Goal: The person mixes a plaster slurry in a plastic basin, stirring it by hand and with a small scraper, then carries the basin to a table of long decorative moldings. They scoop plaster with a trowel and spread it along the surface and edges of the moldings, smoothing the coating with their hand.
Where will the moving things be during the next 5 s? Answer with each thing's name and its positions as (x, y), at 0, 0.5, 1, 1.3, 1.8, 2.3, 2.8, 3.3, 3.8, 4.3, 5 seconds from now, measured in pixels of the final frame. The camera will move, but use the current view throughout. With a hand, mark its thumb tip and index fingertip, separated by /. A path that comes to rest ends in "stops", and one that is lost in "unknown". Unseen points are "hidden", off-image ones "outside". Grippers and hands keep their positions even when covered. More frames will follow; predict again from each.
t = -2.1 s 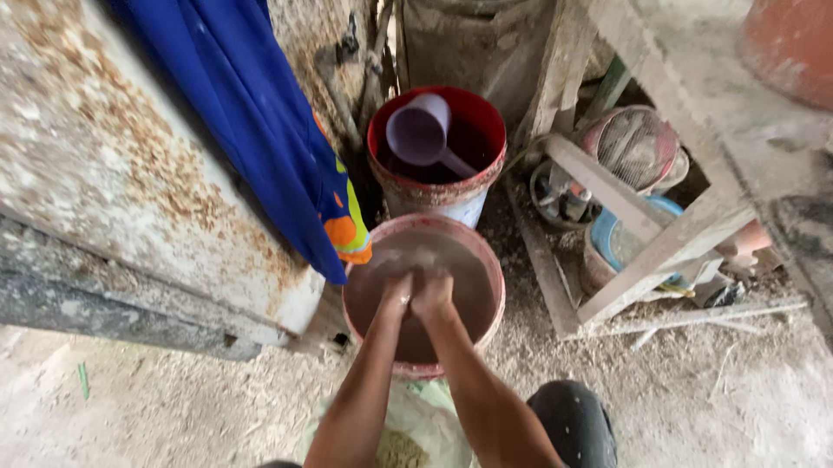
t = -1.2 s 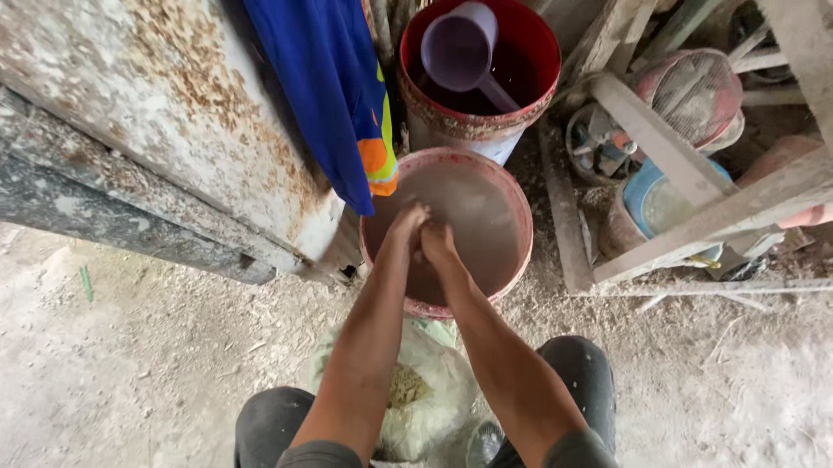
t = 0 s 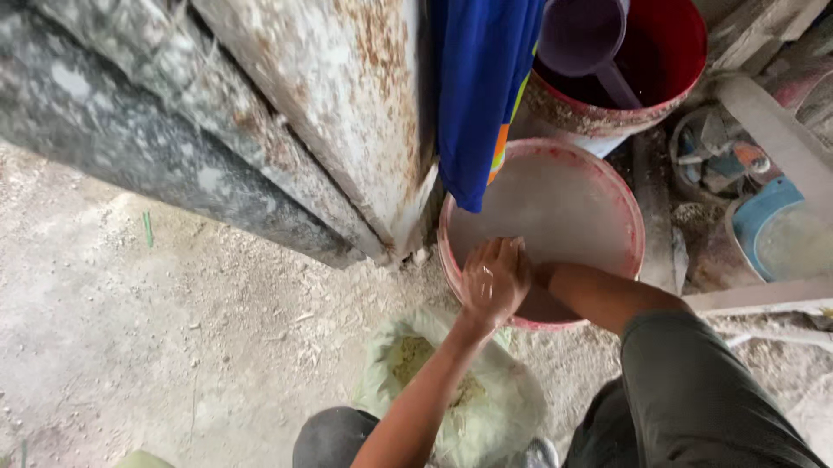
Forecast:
green scrub brush: hidden hidden (500, 206) (496, 219) (516, 201) (547, 246) (529, 214) (512, 188) (526, 224) (520, 212) (509, 207)
left hand: (520, 248)/(520, 248) (509, 246)/(508, 240) (528, 194)/(513, 196) (528, 200)/(517, 208) (548, 224)/(514, 208) (561, 234)/(534, 201) (559, 222)/(524, 190) (546, 208)/(510, 201) (547, 208)/(506, 219) (552, 209)/(515, 218) (545, 204)/(508, 223)
right hand: (510, 265)/(522, 269) (493, 275)/(502, 281) (528, 205)/(504, 210) (529, 223)/(526, 225) (507, 267)/(504, 257) (499, 252)/(497, 242) (513, 248)/(510, 240) (515, 244)/(511, 239) (513, 232)/(510, 226) (530, 203)/(518, 200) (523, 205)/(511, 208)

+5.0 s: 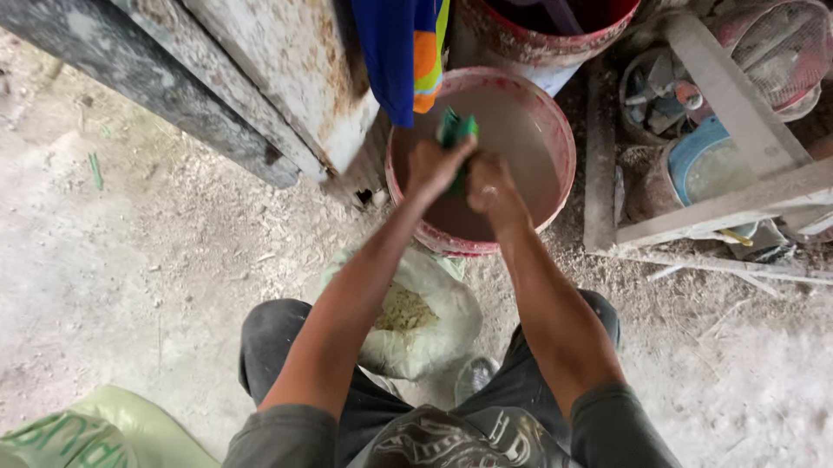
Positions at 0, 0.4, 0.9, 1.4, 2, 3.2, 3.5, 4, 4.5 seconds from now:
green scrub brush: (456, 143) (465, 146) (488, 159) (474, 148) (474, 150) (498, 163) (494, 168) (479, 188) (496, 152)
left hand: (487, 137)/(457, 160) (495, 143)/(465, 162) (503, 147)/(472, 129) (489, 136)/(492, 145) (502, 138)/(477, 155) (497, 162)/(492, 168) (487, 148)/(486, 158) (493, 144)/(494, 150) (495, 113)/(502, 121)
right hand: (474, 144)/(463, 147) (473, 143)/(462, 149) (492, 132)/(478, 137) (491, 136)/(478, 147) (493, 119)/(476, 136) (494, 131)/(528, 127) (491, 137)/(509, 143) (490, 135)/(512, 139) (489, 129)/(503, 135)

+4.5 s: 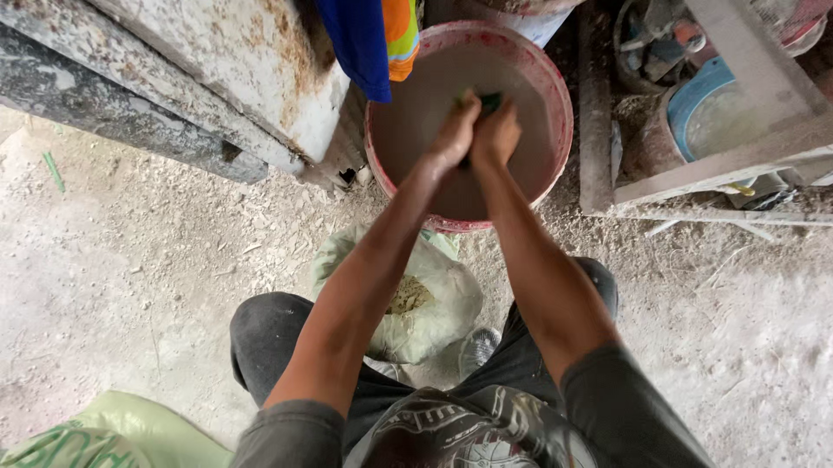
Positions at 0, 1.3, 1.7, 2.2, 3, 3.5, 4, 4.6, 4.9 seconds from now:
green scrub brush: (480, 114) (446, 124) (511, 113) (470, 122) (479, 135) (458, 108) (477, 116) (476, 131) (443, 120)
left hand: (476, 70)/(484, 78) (455, 163)/(464, 135) (477, 132)/(492, 100) (486, 92)/(453, 55) (491, 145)/(472, 91) (482, 114)/(442, 71) (501, 116)/(459, 67) (505, 121)/(464, 71) (474, 121)/(429, 62)
right hand: (471, 89)/(487, 94) (433, 125)/(470, 78) (471, 87)/(487, 79) (463, 77)/(467, 83) (435, 162)/(438, 122) (451, 133)/(447, 104) (491, 101)/(477, 100) (512, 46)/(503, 55) (490, 94)/(485, 97)

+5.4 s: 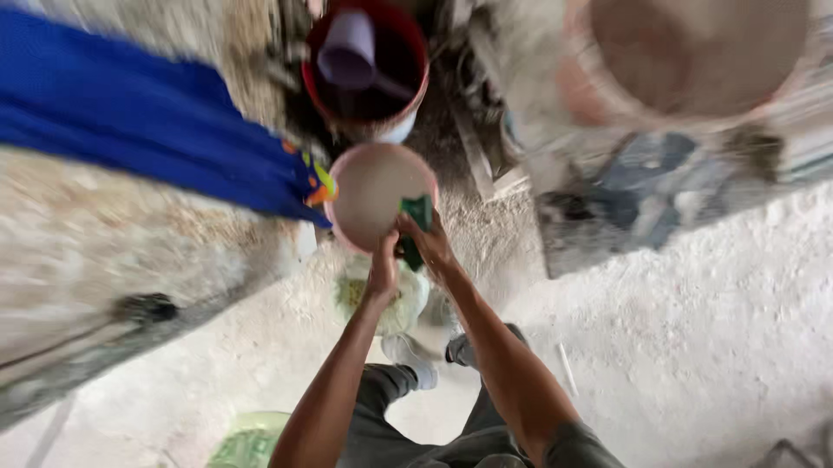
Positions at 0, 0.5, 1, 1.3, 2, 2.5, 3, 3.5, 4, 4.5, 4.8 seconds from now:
green scrub brush: (414, 229) (555, 282) (693, 306) (640, 310) (700, 223) (479, 238) (433, 206) (396, 198) stops
dark metal scraper with a notched profile edge: (640, 175) (640, 175) (685, 199) (631, 224) (447, 248) (388, 261) (370, 282) (379, 277) (400, 243) (349, 237) (357, 203)
dark rectangular metal scraper: (683, 205) (683, 205) (683, 205) (683, 205) (683, 205) (683, 205) (683, 205) (683, 205) (683, 205) (461, 212) (391, 178)
left hand: (398, 228)/(405, 215) (623, 211)/(598, 166) (699, 219)/(655, 166) (623, 236)/(601, 222) (440, 269)/(433, 255) (391, 286)/(378, 272) (372, 298)/(362, 291) (381, 290)/(373, 283) (398, 264)/(392, 256) (350, 251)/(346, 251) (353, 200)/(353, 198)
right hand: (401, 221)/(411, 207) (542, 254)/(551, 253) (683, 267)/(682, 272) (633, 283)/(630, 284) (706, 203)/(695, 198) (477, 221)/(473, 222) (415, 191)/(423, 203) (449, 222)/(445, 227) (624, 220)/(604, 244) (456, 260)/(459, 256) (397, 204)/(399, 204)

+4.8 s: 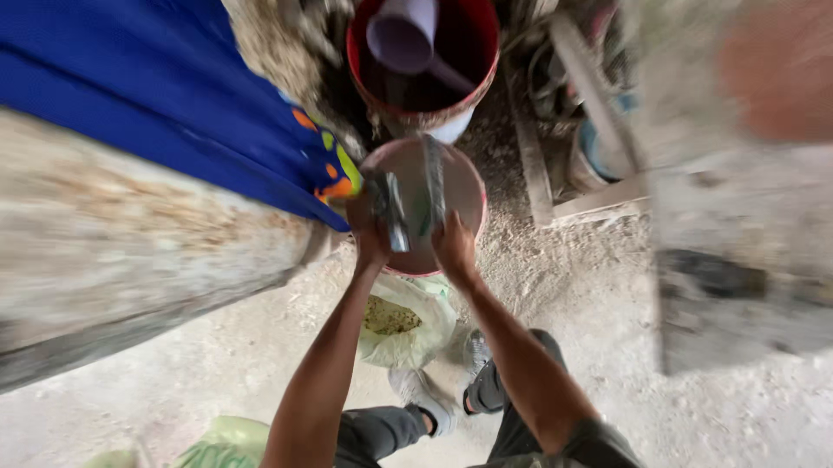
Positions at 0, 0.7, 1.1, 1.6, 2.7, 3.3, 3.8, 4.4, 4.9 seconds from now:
dark metal scraper with a notched profile edge: (388, 211) (378, 189) (396, 188) (404, 185) hidden (403, 188) (404, 196) (401, 174) (403, 182)
dark rectangular metal scraper: (435, 186) (418, 196) (414, 187) (428, 176) (411, 206) (403, 201) (396, 198) (415, 195) (435, 170)
left hand: (383, 207)/(384, 204) (398, 191)/(408, 188) (404, 202)/(409, 197) (407, 205)/(415, 195) (409, 172)/(412, 158) (411, 185)/(399, 184) (414, 187)/(415, 183) (416, 188)/(412, 171) (408, 193)/(410, 179)
right hand: (437, 219)/(438, 220) (407, 208)/(407, 199) (405, 202)/(415, 200) (424, 192)/(431, 194) (420, 206)/(424, 193) (405, 205)/(409, 188) (412, 206)/(411, 190) (423, 199)/(425, 183) (433, 174)/(440, 170)

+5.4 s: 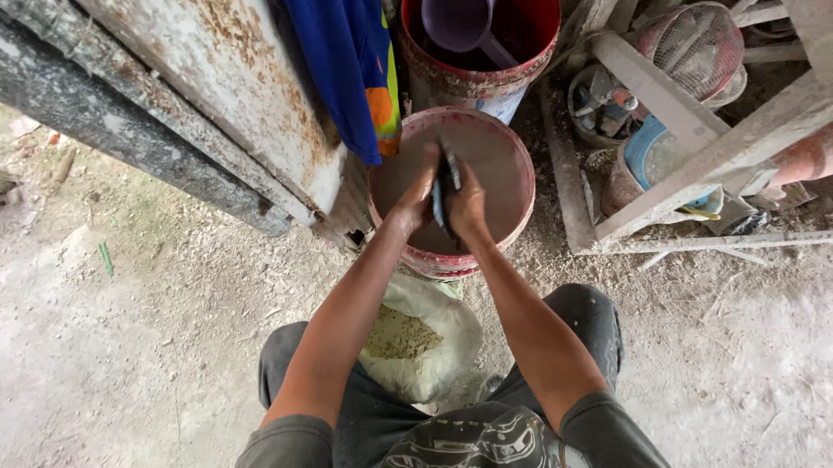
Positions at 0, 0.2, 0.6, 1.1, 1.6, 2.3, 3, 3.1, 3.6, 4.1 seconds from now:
dark metal scraper with a notched profile edge: (439, 205) (441, 196) (434, 185) (447, 162) (458, 191) (443, 166) (450, 166) (442, 160) (429, 154) (433, 146)
dark rectangular metal scraper: (452, 168) (464, 148) (456, 150) (476, 153) (506, 144) (476, 164) (484, 170) (469, 165) (452, 152) (526, 151)
left hand: (445, 151)/(467, 166) (451, 174)/(458, 172) (447, 172)/(456, 168) (456, 172)/(459, 149) (468, 176)/(444, 168) (450, 162)/(447, 158) (448, 157)/(444, 157) (444, 158)/(444, 158) (436, 145)/(441, 150) (425, 141)/(428, 132)
right hand: (451, 174)/(455, 140) (454, 174)/(459, 147) (457, 174)/(456, 166) (459, 170)/(461, 174) (487, 157)/(487, 145) (453, 184)/(459, 190) (475, 179)/(483, 181) (472, 179)/(480, 177) (457, 186)/(467, 186) (505, 154)/(510, 152)

